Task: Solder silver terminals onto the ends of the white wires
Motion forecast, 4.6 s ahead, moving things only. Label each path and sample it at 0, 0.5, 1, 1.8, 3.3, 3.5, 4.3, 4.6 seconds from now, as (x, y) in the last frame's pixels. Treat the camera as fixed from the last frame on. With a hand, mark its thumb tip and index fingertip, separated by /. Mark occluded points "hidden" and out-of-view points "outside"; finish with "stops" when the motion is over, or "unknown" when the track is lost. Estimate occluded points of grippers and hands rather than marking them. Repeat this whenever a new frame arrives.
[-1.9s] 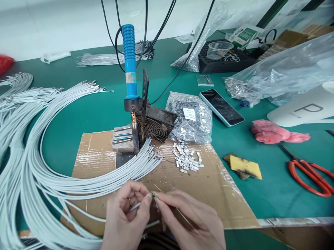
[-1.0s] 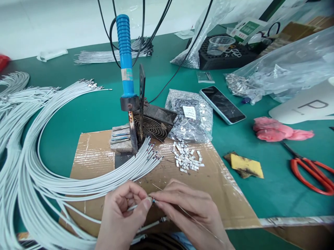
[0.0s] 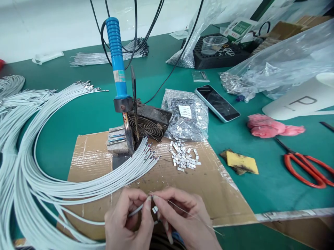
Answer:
white wire: (136, 211) (133, 210) (130, 205) (130, 202) (132, 204) (131, 203) (132, 200) (132, 197)
thin solder wire: (185, 212) (183, 200) (189, 202) (184, 206) (178, 210) (192, 203) (182, 204) (182, 204)
small silver terminal: (155, 209) (162, 205) (156, 194) (151, 193) (151, 196) (162, 191) (151, 192) (151, 191)
left hand: (148, 197)/(148, 205) (155, 199)/(145, 204) (149, 193)/(142, 197) (152, 195)/(142, 196) (151, 190)/(141, 199) (149, 189)/(141, 197) (151, 193)/(146, 196) (148, 191)/(146, 197)
right hand: (151, 196)/(149, 203) (158, 189)/(157, 199) (153, 184)/(155, 191) (152, 193)/(147, 193) (154, 194)/(150, 200) (162, 184)/(160, 188) (154, 188)/(147, 185) (154, 188)/(146, 184)

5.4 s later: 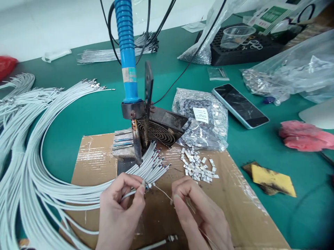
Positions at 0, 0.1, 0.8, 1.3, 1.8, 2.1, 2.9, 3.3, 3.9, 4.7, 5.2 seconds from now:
white wire: (129, 194) (127, 191) (123, 177) stops
thin solder wire: (190, 219) (189, 219) (181, 201) (180, 199) (179, 199) (180, 200) (179, 197) stops
small silver terminal: (150, 185) (148, 182) (143, 166) stops
left hand: (146, 186)/(142, 193) (142, 182)/(139, 189) (137, 168)/(136, 173) (136, 166)/(136, 170) (133, 166)/(135, 172) (132, 167)/(134, 172) (133, 168)/(134, 173) (135, 170)/(135, 174) stops
right hand: (175, 190)/(178, 211) (171, 188)/(174, 206) (157, 175)/(163, 192) (157, 175)/(162, 192) (157, 173)/(162, 191) (156, 174)/(161, 191) (156, 171)/(161, 189) (156, 171)/(161, 190) (155, 173)/(161, 191) stops

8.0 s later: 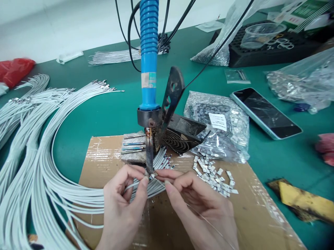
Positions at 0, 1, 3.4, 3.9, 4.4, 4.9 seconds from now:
white wire: (131, 185) (131, 185) (96, 238) hidden hidden hidden
thin solder wire: (198, 215) (198, 216) outside outside outside outside
white wire: hidden hidden hidden (93, 215) outside (140, 248)
small silver terminal: hidden hidden hidden hidden (207, 194) (201, 205)
left hand: (149, 179)/(148, 185) (143, 176)/(145, 184) (109, 237)/(105, 226) (98, 217)/(104, 212) outside (163, 233)/(157, 235)
right hand: (165, 179)/(171, 201) (163, 182)/(168, 201) (239, 226)/(205, 228) (278, 213)/(230, 210) (211, 196)/(208, 195) (202, 205)/(197, 201)

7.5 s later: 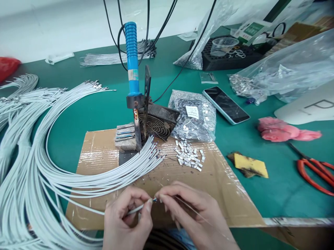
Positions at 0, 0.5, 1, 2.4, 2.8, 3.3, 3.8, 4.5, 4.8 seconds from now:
thin solder wire: (190, 208) (185, 211) (192, 214) (202, 203) (187, 201) (186, 200) (187, 201) (175, 183) (175, 182)
white wire: (135, 210) (132, 210) (133, 210) (132, 202) (133, 202) (133, 197) (131, 190) (127, 172) (127, 171)
small silver terminal: (161, 200) hidden hidden (172, 189) (156, 193) (153, 191) (154, 181) (145, 162) (145, 159)
left hand: (151, 200)/(150, 206) (155, 202)/(147, 207) (156, 204)/(148, 208) (154, 191)/(144, 199) (153, 193)/(147, 199) (152, 191)/(148, 197) (148, 182)/(145, 189) (141, 163)/(139, 169) (140, 162)/(138, 167)
right hand: (160, 193)/(155, 201) (154, 200)/(146, 197) (159, 200)/(149, 199) (173, 186)/(170, 187) (157, 187)/(152, 187) (156, 187)/(150, 184) (168, 178)/(156, 167) (157, 168)/(161, 181) (158, 167)/(163, 180)

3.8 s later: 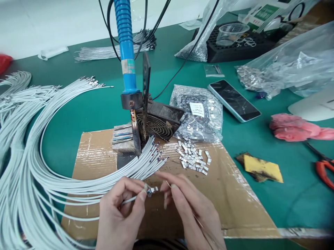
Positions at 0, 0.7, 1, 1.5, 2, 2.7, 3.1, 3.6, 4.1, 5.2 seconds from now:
thin solder wire: (193, 215) (179, 192) (178, 191) (177, 187) (177, 181) stops
white wire: (129, 200) (124, 180) (124, 178) (124, 173) (123, 169) (122, 171) stops
small silver terminal: (155, 189) (144, 167) (144, 165) (143, 162) (143, 158) stops
left hand: (148, 191)/(145, 199) (140, 169)/(138, 175) (139, 168)/(137, 173) (138, 164)/(137, 170) (137, 160)/(136, 166) (132, 161)/(134, 167) (136, 161)/(135, 167) stops
right hand: (171, 186)/(157, 174) (158, 175)/(162, 189) (159, 174)/(164, 188) (157, 170)/(162, 184) (156, 164)/(162, 178) (155, 163)/(161, 179) (155, 163)/(161, 178) (154, 162)/(159, 178) stops

